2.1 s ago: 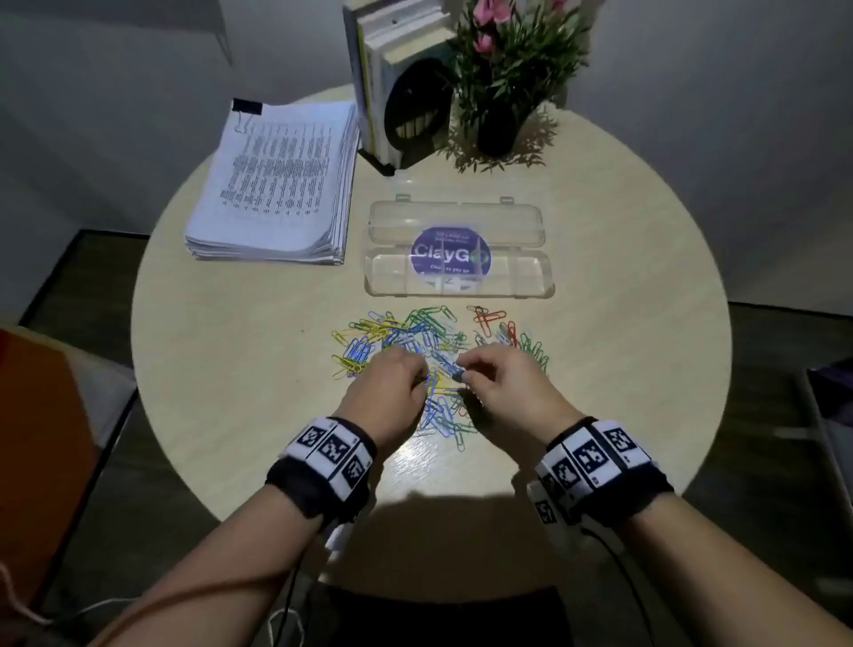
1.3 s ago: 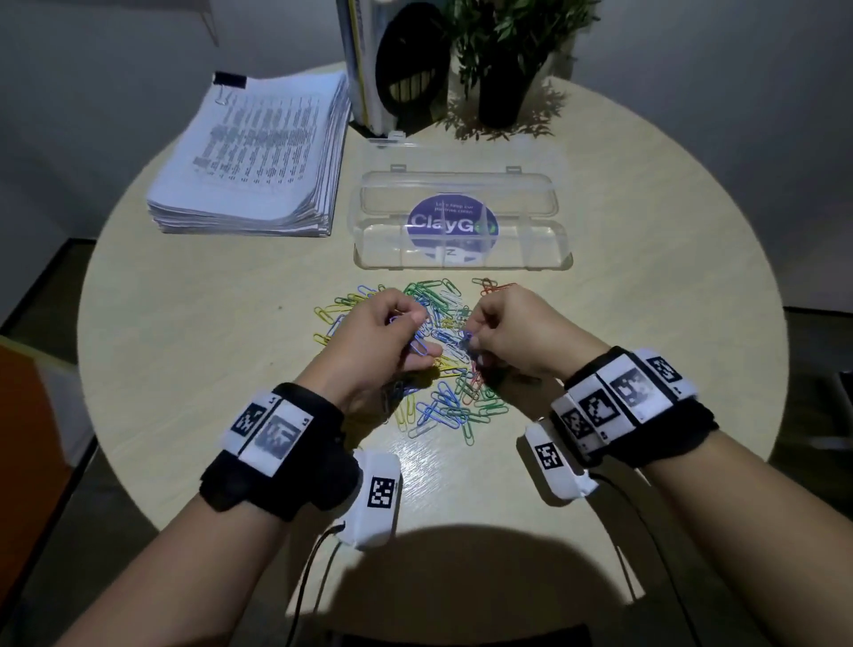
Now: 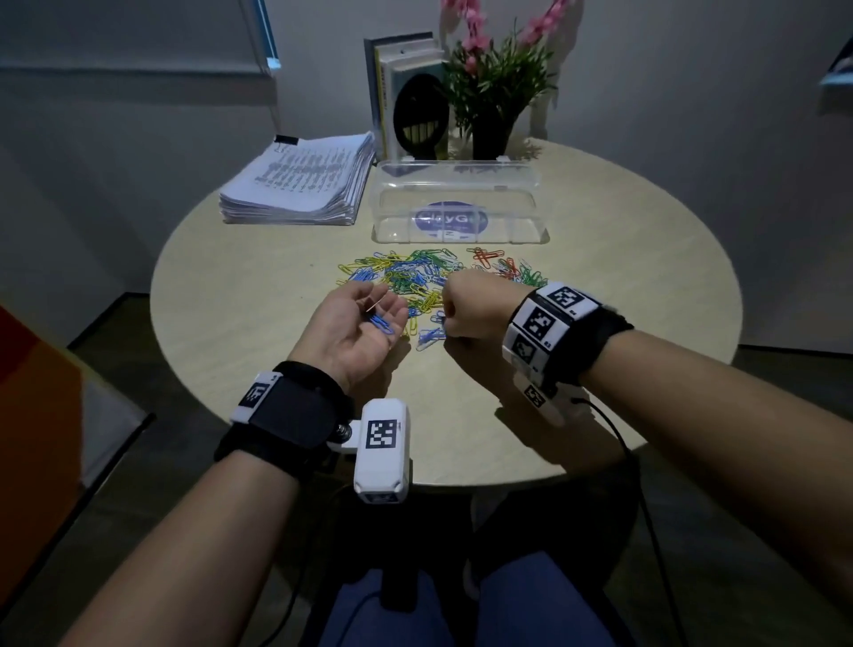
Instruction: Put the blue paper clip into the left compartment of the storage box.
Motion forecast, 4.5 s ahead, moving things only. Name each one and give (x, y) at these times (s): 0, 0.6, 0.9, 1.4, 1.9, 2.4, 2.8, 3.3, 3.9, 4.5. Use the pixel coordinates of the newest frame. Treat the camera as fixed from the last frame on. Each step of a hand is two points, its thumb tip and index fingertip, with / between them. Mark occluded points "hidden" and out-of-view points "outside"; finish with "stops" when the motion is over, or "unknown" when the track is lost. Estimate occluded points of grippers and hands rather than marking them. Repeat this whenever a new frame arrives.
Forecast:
bunch of blue paper clips: (380, 324) (386, 332) (377, 334) (387, 314) (391, 312) (404, 312) (392, 320) (359, 326) (334, 333) (334, 331)
left hand: (374, 284)/(393, 286) (382, 293)/(401, 295) (375, 292)/(394, 295) (371, 283)/(403, 275) (381, 281)/(398, 279) (386, 282)/(420, 282) (383, 288)/(406, 287) (350, 293)/(373, 289) (320, 301)/(344, 296) (321, 300)/(344, 294)
right hand: (452, 321)/(461, 322) (435, 339)/(428, 332) (438, 325)/(440, 321) (426, 267)/(423, 268) (440, 310)/(432, 312) (436, 274)/(427, 280) (452, 315)/(456, 314) (452, 292)/(452, 293) (398, 314)/(394, 311) (394, 324)/(394, 322)

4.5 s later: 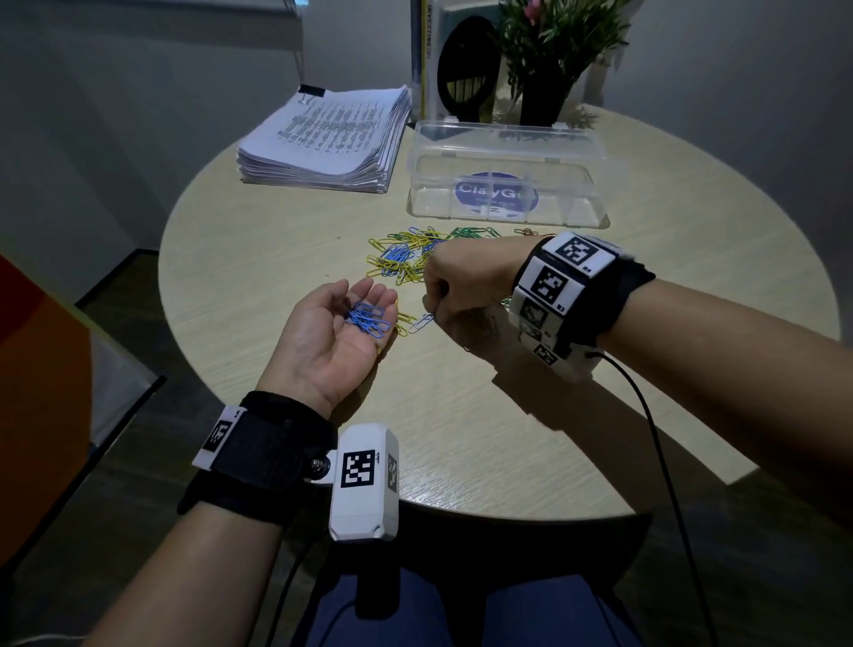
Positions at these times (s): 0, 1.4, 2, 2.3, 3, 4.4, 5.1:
bunch of blue paper clips: (367, 319) (391, 308) (415, 309) (414, 310) (409, 313) (395, 316) (396, 288)
left hand: (353, 281)/(381, 277) (383, 290)/(390, 268) (414, 294)/(420, 270) (411, 296)/(420, 271) (404, 290)/(416, 273) (382, 286)/(408, 276) (390, 259)/(407, 251)
right hand: (435, 315)/(433, 311) (448, 278)/(448, 272) (481, 301)/(478, 298) (494, 292)/(493, 296) (511, 264)/(489, 278) (462, 324)/(451, 318) (472, 225)/(443, 234)

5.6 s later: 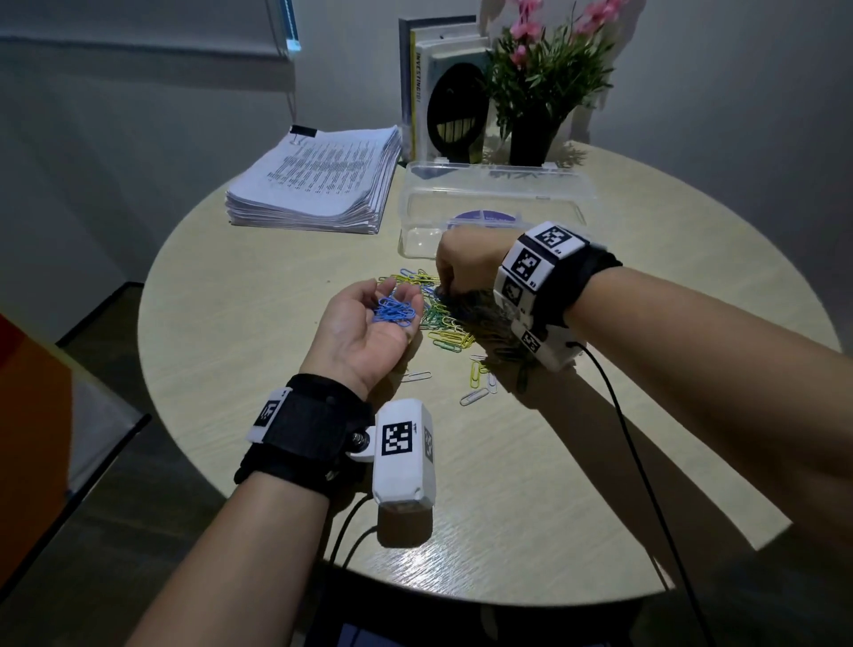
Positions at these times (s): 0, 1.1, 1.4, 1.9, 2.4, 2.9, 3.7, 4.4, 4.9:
bunch of blue paper clips: (393, 311) (384, 294) (346, 291) (336, 291) (348, 289) (353, 284) (342, 288) (383, 290) (402, 288)
left hand: (386, 281)/(400, 278) (363, 265)/(397, 254) (330, 265)/(349, 257) (321, 265)/(340, 257) (336, 264)/(356, 255) (328, 264)/(357, 250) (330, 264)/(344, 257) (375, 262)/(391, 259) (396, 258)/(412, 256)
right hand: (451, 287)/(450, 284) (396, 249)/(392, 246) (421, 268)/(401, 275) (388, 298)/(386, 290) (399, 249)/(387, 252) (367, 251)/(359, 257) (393, 298)/(405, 287) (478, 291)/(461, 305) (451, 310)/(469, 298)

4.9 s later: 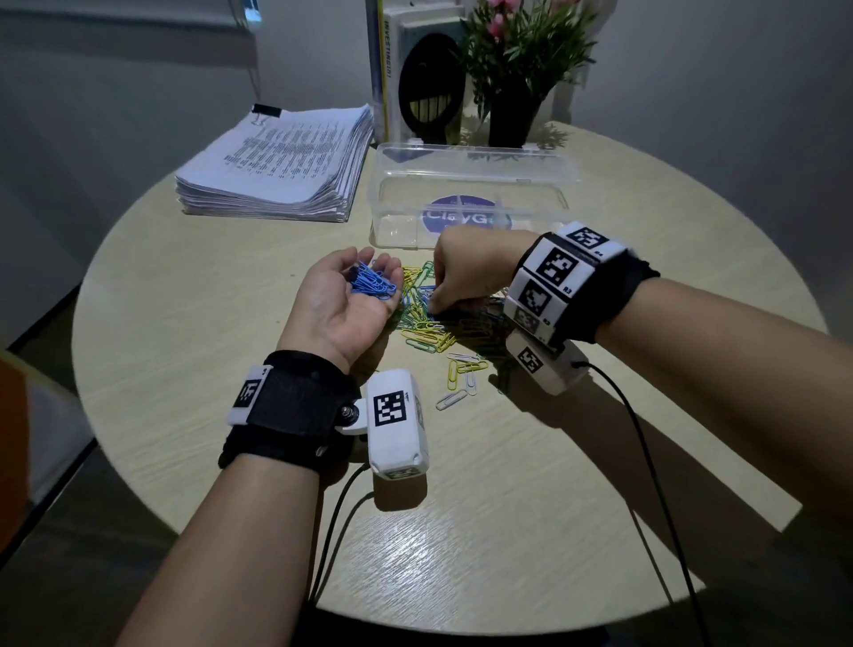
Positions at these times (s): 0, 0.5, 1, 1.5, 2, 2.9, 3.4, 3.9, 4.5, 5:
left hand: (364, 249)/(381, 247) (357, 248)/(374, 251) (367, 253)/(386, 254) (363, 252)/(382, 252) (365, 252)/(384, 253) (367, 256)/(399, 254) (355, 260)/(387, 252) (356, 260)/(390, 252) (367, 257)/(394, 254) (337, 254)/(364, 246)
right hand: (426, 304)/(445, 290) (445, 309)/(448, 305) (442, 291)/(445, 296) (450, 272)/(460, 287) (444, 318)/(460, 302) (400, 230)/(387, 243) (445, 313)/(442, 298) (444, 312)/(439, 302) (430, 275)/(426, 266) (461, 286)/(452, 285)

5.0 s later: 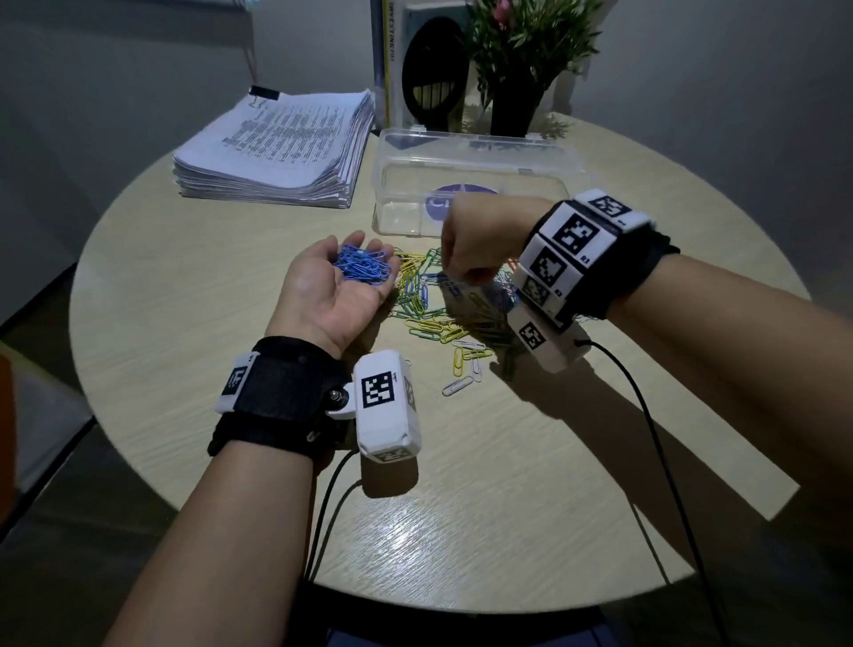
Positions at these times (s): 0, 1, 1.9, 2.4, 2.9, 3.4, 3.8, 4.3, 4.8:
bunch of blue paper clips: (361, 264) (360, 267) (383, 272) (357, 268) (357, 268) (358, 269) (363, 268) (373, 271) (372, 272)
left hand: (342, 239)/(370, 231) (339, 239)/(370, 234) (367, 243)/(397, 235) (344, 246)/(361, 235) (340, 247)/(360, 238) (341, 248)/(360, 237) (347, 246)/(367, 237) (364, 248)/(383, 240) (367, 252)/(378, 239)
right hand: (467, 273)/(457, 272) (430, 280)/(436, 278) (394, 250)/(400, 242) (423, 259)/(417, 265) (437, 290)/(432, 284) (411, 287)/(397, 276) (417, 289)/(415, 280) (460, 286)/(451, 283) (461, 254)/(448, 253)

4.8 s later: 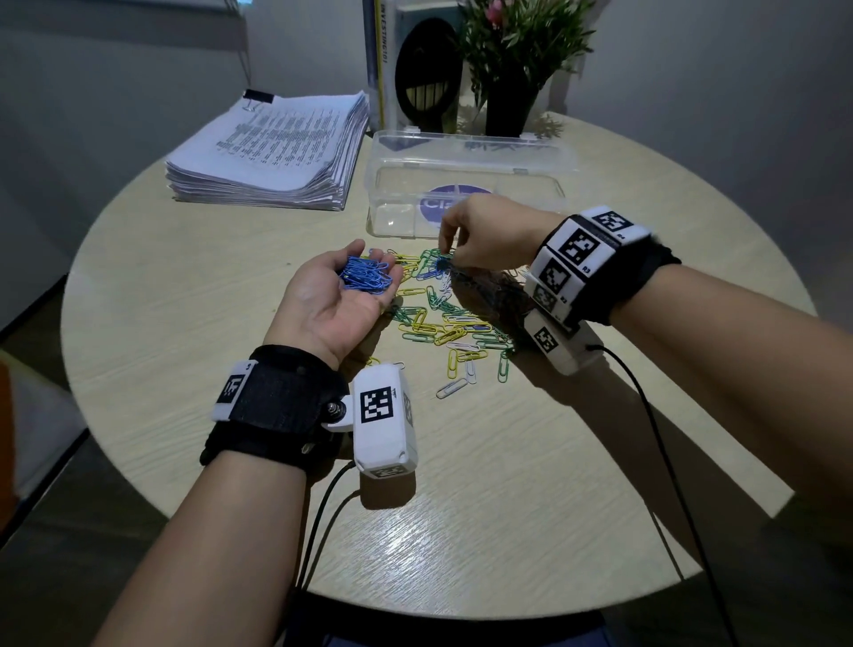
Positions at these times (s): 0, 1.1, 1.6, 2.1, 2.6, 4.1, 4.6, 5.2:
bunch of blue paper clips: (365, 275) (366, 275) (366, 274) (369, 274) (374, 274) (415, 256) (414, 261) (412, 264)
left hand: (360, 254)/(371, 241) (359, 254)/(371, 242) (358, 253)/(372, 243) (362, 254)/(377, 244) (364, 249)/(389, 240) (406, 231)/(425, 225) (410, 236)/(427, 231) (410, 238)/(425, 235)
right hand: (455, 256)/(442, 254) (425, 281)/(412, 274) (430, 275)/(421, 270) (428, 246)/(420, 245) (381, 243)/(367, 237) (473, 258)/(471, 260) (469, 261)/(474, 266) (478, 254)/(460, 264)

